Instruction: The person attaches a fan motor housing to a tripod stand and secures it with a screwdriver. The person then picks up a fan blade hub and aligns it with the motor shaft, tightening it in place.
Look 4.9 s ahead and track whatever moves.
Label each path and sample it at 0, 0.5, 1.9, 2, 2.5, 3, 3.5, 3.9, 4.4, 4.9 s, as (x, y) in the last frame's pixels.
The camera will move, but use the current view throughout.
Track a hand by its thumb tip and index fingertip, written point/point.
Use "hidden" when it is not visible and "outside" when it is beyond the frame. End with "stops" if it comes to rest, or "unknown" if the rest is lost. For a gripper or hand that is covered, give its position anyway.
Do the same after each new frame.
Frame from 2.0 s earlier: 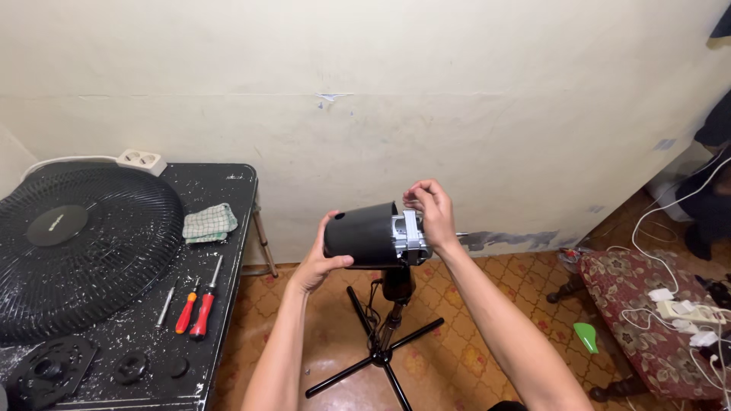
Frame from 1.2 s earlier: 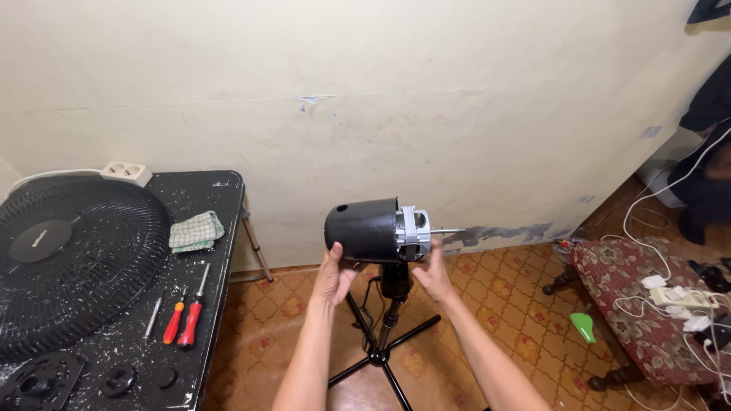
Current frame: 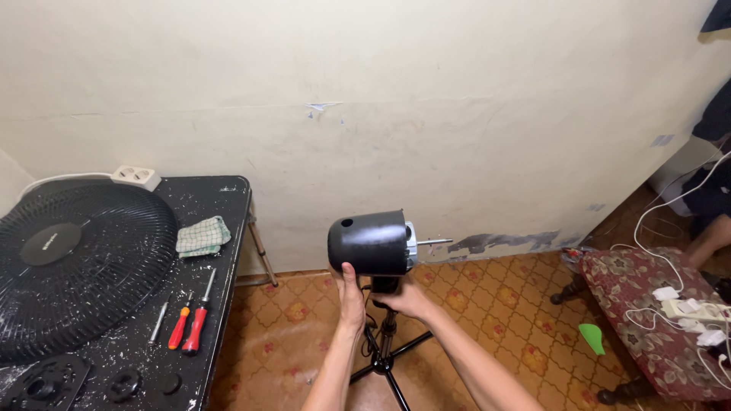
black cylindrical motor housing: (367, 242) (370, 232) (377, 236) (377, 232) (420, 245) (420, 241) (426, 240) (434, 242) (427, 246) (421, 243)
black fan stand with motor: (386, 295) (387, 286) (353, 297) (352, 296) (376, 297) (377, 294) (372, 290) stops
left hand: (345, 266)/(336, 246) (392, 287)/(382, 279) (366, 286)/(351, 249) (369, 282)/(366, 261) (376, 280)/(347, 231) (375, 236)/(372, 224) (371, 245)/(367, 219) (387, 272)/(374, 233) (372, 277)/(372, 240) (365, 252)/(359, 226)
right hand: (375, 299)/(379, 279) (375, 290)/(408, 269) (356, 301)/(360, 266) (360, 301)/(368, 260) (446, 238)/(434, 214) (444, 235)/(434, 208) (451, 240)/(440, 216) (458, 240)/(443, 215) (457, 246)/(444, 225) (449, 235)/(433, 220)

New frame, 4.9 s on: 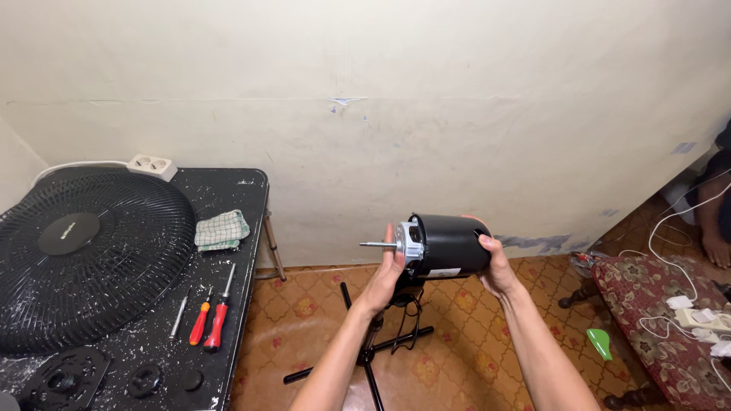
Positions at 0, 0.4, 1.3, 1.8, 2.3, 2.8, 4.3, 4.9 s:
black cylindrical motor housing: (452, 244) (453, 245) (439, 242) (408, 223) (404, 231) (404, 226) (403, 229) (411, 241)
black fan stand with motor: (402, 292) (406, 290) (401, 291) (394, 288) (389, 298) (390, 291) (390, 299) (401, 310)
left hand: (398, 252)/(387, 224) (407, 246)/(404, 219) (416, 294)/(406, 260) (409, 287)/(387, 267) (407, 308)/(376, 272) (409, 263)/(394, 205) (415, 284)/(394, 252) (398, 301)/(376, 233)
right hand: (484, 237)/(464, 221) (486, 243)/(467, 224) (421, 291)/(423, 271) (393, 278)/(395, 260) (403, 285)/(397, 270) (441, 252)/(440, 222) (423, 272)/(421, 205) (434, 290)/(434, 225)

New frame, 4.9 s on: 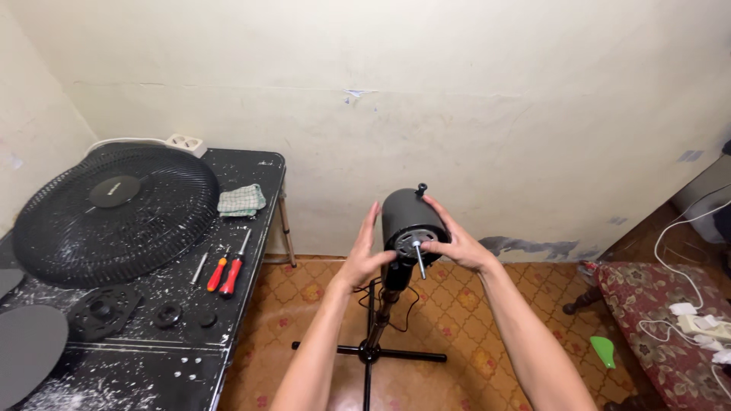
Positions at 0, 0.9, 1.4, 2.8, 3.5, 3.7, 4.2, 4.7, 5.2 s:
round black perforated motor front plate: (104, 312) (104, 312) (104, 312) (104, 312) (95, 308) (96, 304) (107, 284) (246, 249) (369, 277)
left hand: (389, 258)/(374, 200) (400, 247)/(383, 210) (259, 273)/(258, 260) (92, 318)/(68, 316) (98, 308)/(78, 316) (94, 304)/(80, 314) (104, 294)/(79, 286) (208, 266)/(198, 244) (336, 277)/(337, 255)
right hand: (420, 249)/(425, 196) (414, 242)/(425, 201) (414, 238)/(425, 199) (235, 291)/(221, 281) (157, 330)/(141, 321) (155, 331)/(136, 320) (154, 273)/(150, 250) (274, 247)/(268, 229) (391, 280)/(400, 250)

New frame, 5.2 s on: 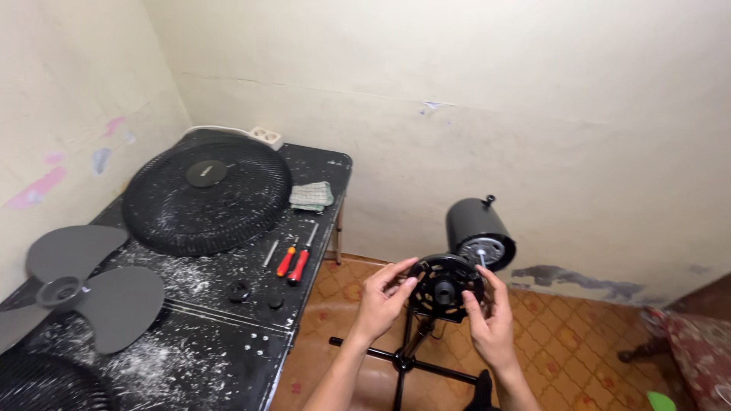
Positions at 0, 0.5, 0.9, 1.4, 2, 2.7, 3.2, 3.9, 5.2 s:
black cylindrical motor housing: (476, 225) (476, 225) (476, 225) (476, 225) (485, 222) (489, 220) (481, 220) (491, 222) (491, 210)
round black perforated motor front plate: (444, 287) (493, 281) (494, 258) (494, 250) (498, 252) (499, 249) (500, 249) (506, 254) (510, 253)
left hand: (414, 281)/(417, 260) (466, 284)/(471, 261) (468, 259)/(470, 240) (469, 249)/(472, 226) (479, 253)/(480, 225) (483, 248)/(490, 222) (487, 252)/(471, 194) (491, 253)/(489, 201) (524, 249)/(528, 233)
right hand: (467, 293)/(479, 265) (511, 287)/(525, 265) (506, 265)/(527, 247) (504, 257)/(524, 241) (510, 262)/(530, 247) (510, 250)/(533, 226) (484, 242)/(480, 210) (494, 241)/(490, 217) (527, 253)/(520, 237)

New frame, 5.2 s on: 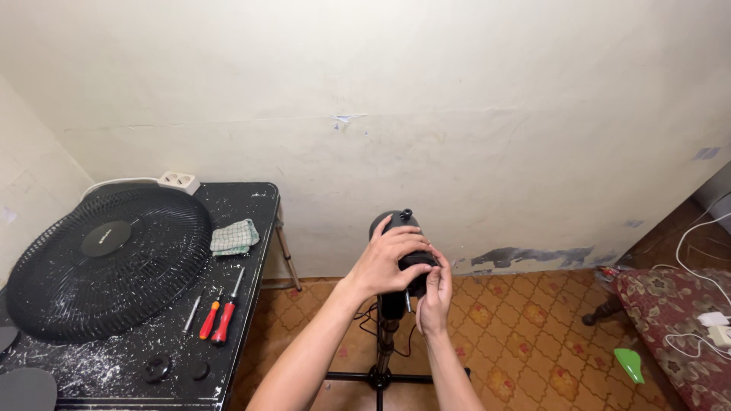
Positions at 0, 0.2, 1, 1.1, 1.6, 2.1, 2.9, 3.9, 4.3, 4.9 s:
black cylindrical motor housing: (395, 228) (393, 229) (391, 244) (391, 244) (393, 241) (392, 242) (395, 243) (397, 240) (398, 234) (396, 233)
round black perforated motor front plate: (416, 274) (415, 271) (399, 276) (401, 276) (402, 274) (402, 274) (403, 275) (398, 272) (399, 266) (393, 264)
left hand: (426, 269)/(428, 251) (428, 266)/(430, 233) (340, 259)/(339, 230) (333, 257)/(337, 236) (358, 220)/(389, 218) (357, 227)/(382, 224) (411, 301)/(374, 264) (408, 283)/(395, 273) (421, 284)/(374, 259) (381, 286)/(355, 238)
right hand: (438, 267)/(432, 250) (439, 264)/(431, 251) (411, 302)/(430, 274) (399, 303)/(426, 270) (387, 291)/(402, 274) (389, 291)/(405, 275) (419, 218)/(407, 202) (423, 220)/(410, 211) (427, 219)/(414, 208) (439, 235)/(435, 221)

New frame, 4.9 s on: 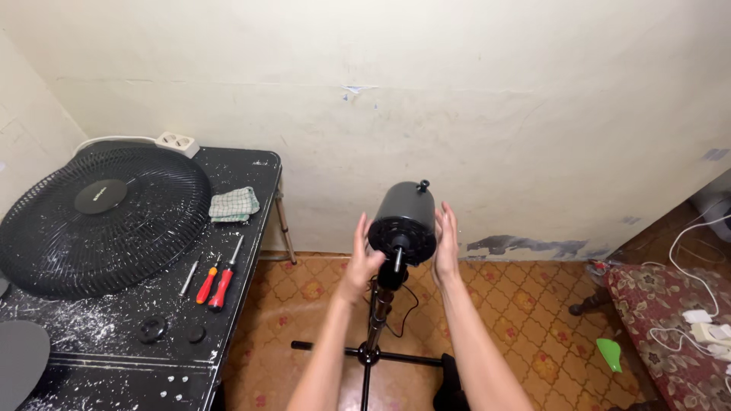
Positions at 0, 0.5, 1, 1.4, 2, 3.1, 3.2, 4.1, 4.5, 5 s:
black cylindrical motor housing: (405, 209) (403, 215) (403, 219) (398, 212) (399, 219) (396, 220) (396, 220) (390, 216) (413, 217) (420, 214)
black fan stand with motor: (389, 279) (389, 279) (393, 277) (389, 275) (384, 282) (377, 298) (379, 298) (381, 291) (401, 286) (404, 279)
round black perforated motor front plate: (401, 240) (398, 245) (400, 248) (396, 245) (400, 252) (401, 255) (404, 254) (395, 250) (425, 247) (421, 248)
left hand: (388, 260)/(362, 213) (425, 192)/(416, 166) (424, 196)/(422, 191) (385, 175)/(389, 169) (379, 244)/(390, 239) (396, 278)/(381, 245) (396, 274)/(381, 239) (396, 280)/(391, 257) (417, 274)/(407, 239) (417, 273)/(416, 249)
right hand: (446, 214)/(442, 200) (410, 263)/(421, 247) (409, 264)/(408, 255) (427, 256)/(438, 225) (435, 239)/(428, 212) (396, 284)/(397, 286) (395, 281)/(396, 280) (375, 283)/(382, 273) (396, 278)/(399, 265) (401, 267)/(403, 263)

